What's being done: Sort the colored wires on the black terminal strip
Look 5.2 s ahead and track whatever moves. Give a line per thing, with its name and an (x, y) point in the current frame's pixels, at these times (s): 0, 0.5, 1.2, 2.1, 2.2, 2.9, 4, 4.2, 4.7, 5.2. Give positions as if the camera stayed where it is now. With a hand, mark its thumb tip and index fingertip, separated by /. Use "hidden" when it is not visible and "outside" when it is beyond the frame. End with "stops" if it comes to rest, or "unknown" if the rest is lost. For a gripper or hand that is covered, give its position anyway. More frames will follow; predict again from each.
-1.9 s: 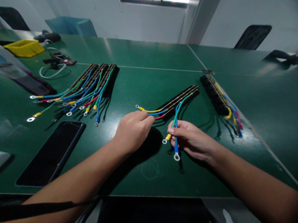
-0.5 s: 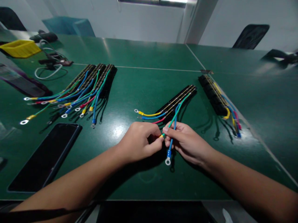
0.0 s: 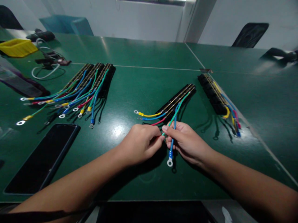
left hand: (162, 138)/(157, 143) (164, 138)/(159, 145) (165, 140)/(161, 144) (167, 138)/(161, 144) (168, 136)/(163, 142) (164, 139)/(159, 142) stops

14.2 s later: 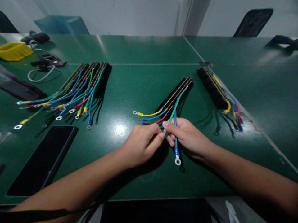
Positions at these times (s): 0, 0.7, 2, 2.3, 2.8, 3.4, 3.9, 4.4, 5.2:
left hand: (164, 135)/(160, 141) (164, 136)/(161, 140) (163, 134)/(160, 141) (163, 134)/(160, 140) (166, 136)/(163, 141) (164, 134)/(164, 140) (165, 134)/(164, 136) (164, 136)/(160, 141) (164, 138)/(159, 143)

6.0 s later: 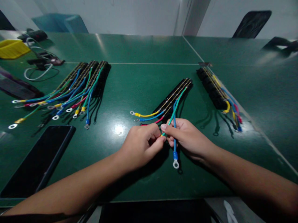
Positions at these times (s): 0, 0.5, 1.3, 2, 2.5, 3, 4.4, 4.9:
left hand: (163, 138)/(157, 143) (163, 138)/(157, 144) (163, 141)/(166, 139) (160, 147)/(169, 139) (168, 142)/(163, 139) (167, 141)/(164, 138) (164, 138)/(164, 137) (164, 139)/(162, 139)
right hand: (160, 127)/(166, 133) (159, 128)/(165, 134) (162, 123)/(168, 136) (159, 126)/(166, 135) (158, 129)/(164, 140) (159, 129)/(165, 141) (158, 128)/(162, 140) (159, 126)/(163, 137)

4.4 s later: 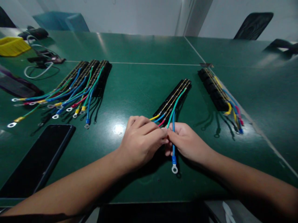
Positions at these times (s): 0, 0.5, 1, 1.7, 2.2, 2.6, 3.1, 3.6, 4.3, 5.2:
left hand: (165, 139)/(165, 138) (165, 141)/(163, 140) (163, 140)/(161, 142) (163, 140)/(161, 141) (163, 141)/(162, 140) (164, 141)/(163, 140) (166, 143)/(159, 140) (163, 137)/(157, 141) (165, 143)/(159, 144) (165, 141)/(157, 144)
right hand: (160, 129)/(163, 141) (160, 127)/(164, 138) (162, 125)/(167, 139) (165, 123)/(169, 134) (164, 125)/(169, 132) (165, 124)/(170, 131) (162, 124)/(168, 134) (162, 124)/(166, 133) (162, 126)/(166, 133) (162, 126)/(166, 133)

